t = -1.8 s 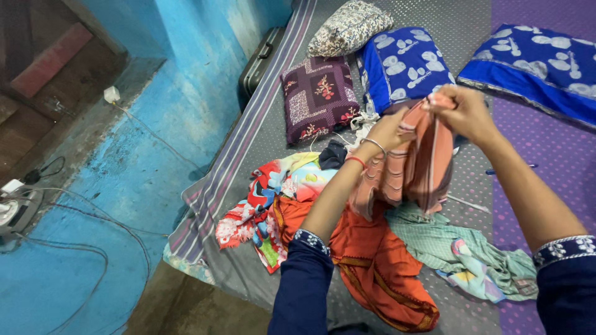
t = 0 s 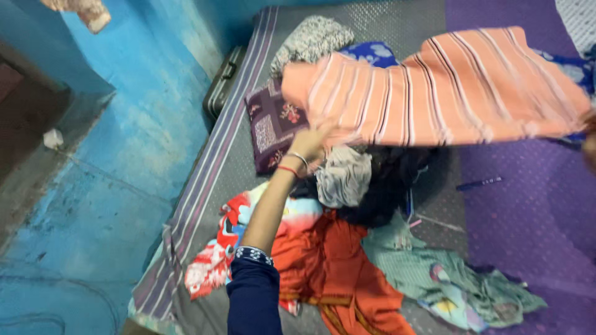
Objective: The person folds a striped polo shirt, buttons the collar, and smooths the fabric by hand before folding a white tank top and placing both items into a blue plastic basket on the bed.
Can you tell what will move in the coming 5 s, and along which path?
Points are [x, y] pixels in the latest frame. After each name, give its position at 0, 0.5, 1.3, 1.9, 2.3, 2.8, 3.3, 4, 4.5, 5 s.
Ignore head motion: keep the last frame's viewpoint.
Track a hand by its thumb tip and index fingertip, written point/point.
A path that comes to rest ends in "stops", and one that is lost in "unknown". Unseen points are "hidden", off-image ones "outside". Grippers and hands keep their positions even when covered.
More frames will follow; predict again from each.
peach striped polo shirt: [438, 96] [427, 182] [419, 200] [408, 190] [416, 201] [437, 206] [424, 206] [436, 204] [450, 208] [439, 200]
left hand: [327, 147]/[331, 130] [356, 248]/[356, 245] [334, 210]/[329, 208] [308, 195]/[303, 195] [309, 213]/[300, 216] [342, 258]/[333, 250] [402, 281]/[405, 267] [408, 283]/[411, 270] [460, 301]/[462, 294] [517, 263]/[506, 238]

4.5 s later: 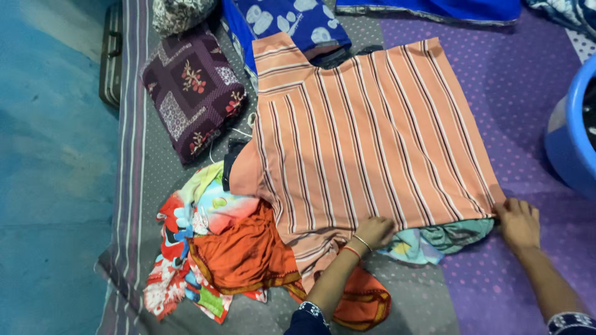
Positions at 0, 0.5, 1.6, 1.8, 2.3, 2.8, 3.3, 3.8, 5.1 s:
peach striped polo shirt: [368, 144] [356, 139] [358, 140] [358, 136] [357, 139] [355, 141] [363, 140] stops
left hand: [391, 234]/[392, 227] [435, 181]/[423, 158] [400, 143]/[395, 121] [385, 113]/[374, 95] [384, 112]/[374, 94] [384, 114]/[375, 95] [390, 116]/[380, 97] [394, 120]/[388, 102] [439, 218]/[434, 190]
right hand: [500, 217]/[494, 204] [431, 143]/[427, 133] [398, 101]/[394, 87] [402, 93]/[400, 80] [400, 91]/[399, 79] [390, 93]/[389, 76] [419, 62]/[425, 41] [426, 54]/[430, 41] [462, 181]/[464, 158]

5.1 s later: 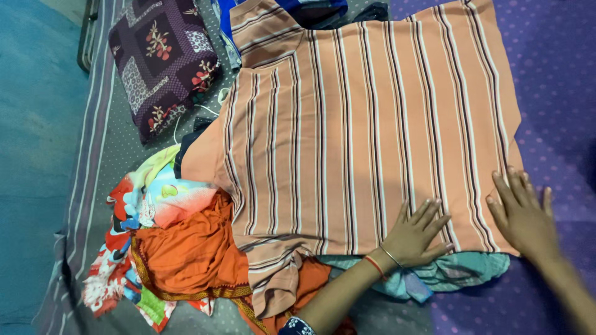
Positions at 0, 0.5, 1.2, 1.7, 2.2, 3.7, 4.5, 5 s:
peach striped polo shirt: [363, 140] [363, 135] [364, 118] [365, 119] [366, 120] [310, 127] [299, 125] [306, 122]
left hand: [449, 250]/[448, 213] [383, 234]/[389, 226] [369, 162]/[369, 159] [363, 172]/[367, 162] [420, 207]/[426, 177] [231, 176]/[236, 178] [242, 238]/[236, 226] [241, 203]/[228, 187]
right hand: [488, 204]/[495, 175] [514, 232]/[506, 217] [484, 159]/[490, 153] [492, 177]/[508, 153] [535, 202]/[546, 201] [309, 162]/[302, 165] [275, 156]/[276, 150] [266, 127]/[275, 113]

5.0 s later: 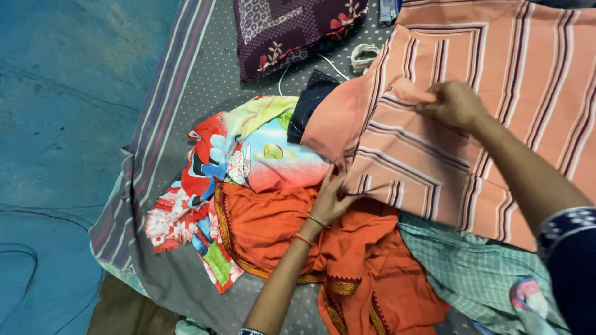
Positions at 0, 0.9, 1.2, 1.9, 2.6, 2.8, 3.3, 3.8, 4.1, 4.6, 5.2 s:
peach striped polo shirt: [498, 126] [514, 127] [546, 137] [580, 141] [591, 141] [591, 137] outside outside outside outside outside
left hand: [361, 193]/[351, 169] [401, 189]/[404, 167] [494, 251]/[510, 214] [506, 241]/[508, 217] outside outside [580, 235]/[587, 196] outside [580, 235]/[594, 195] [592, 237]/[595, 196] [590, 241]/[593, 199]
right hand: [418, 108]/[433, 93] [516, 155]/[525, 150] [545, 192]/[562, 186] outside outside outside outside outside outside outside outside

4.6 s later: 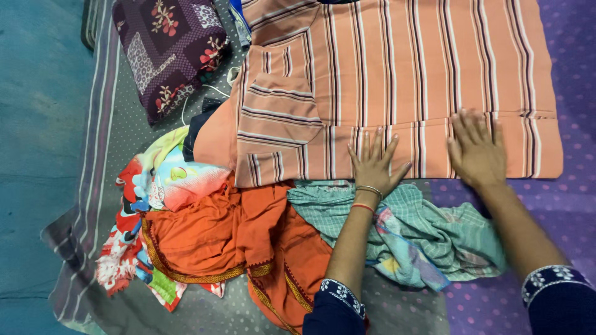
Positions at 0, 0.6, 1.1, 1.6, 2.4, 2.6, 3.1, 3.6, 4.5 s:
peach striped polo shirt: [386, 95] [385, 94] [361, 95] [334, 97] [306, 103] [306, 103] [316, 102] [348, 95] [380, 87]
left hand: [410, 165]/[397, 134] [410, 168]/[397, 137] [302, 164]/[289, 142] [254, 166]/[247, 146] [234, 156]/[223, 139] [235, 157]/[227, 141] [230, 149]/[224, 138] [335, 119]/[324, 97] [392, 77]/[388, 51]
right hand: [450, 139]/[457, 112] [502, 139]/[520, 110] unknown

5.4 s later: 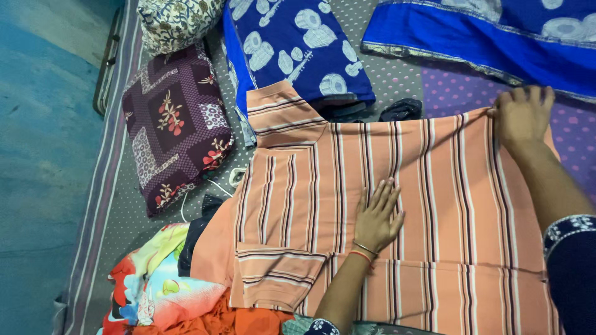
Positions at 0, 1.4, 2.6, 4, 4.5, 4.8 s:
peach striped polo shirt: [386, 219] [391, 248] [342, 252] [346, 256] [348, 256] [340, 259]
left hand: [403, 212]/[397, 184] [355, 210]/[358, 200] [280, 229]/[268, 206] [260, 245]/[260, 234] [239, 181]/[234, 179] [251, 207]/[249, 190]
right hand: [486, 112]/[500, 111] [526, 214]/[508, 186] [284, 168]/[281, 152] [280, 291]/[273, 270] [296, 285]/[277, 262] [288, 284]/[270, 261]

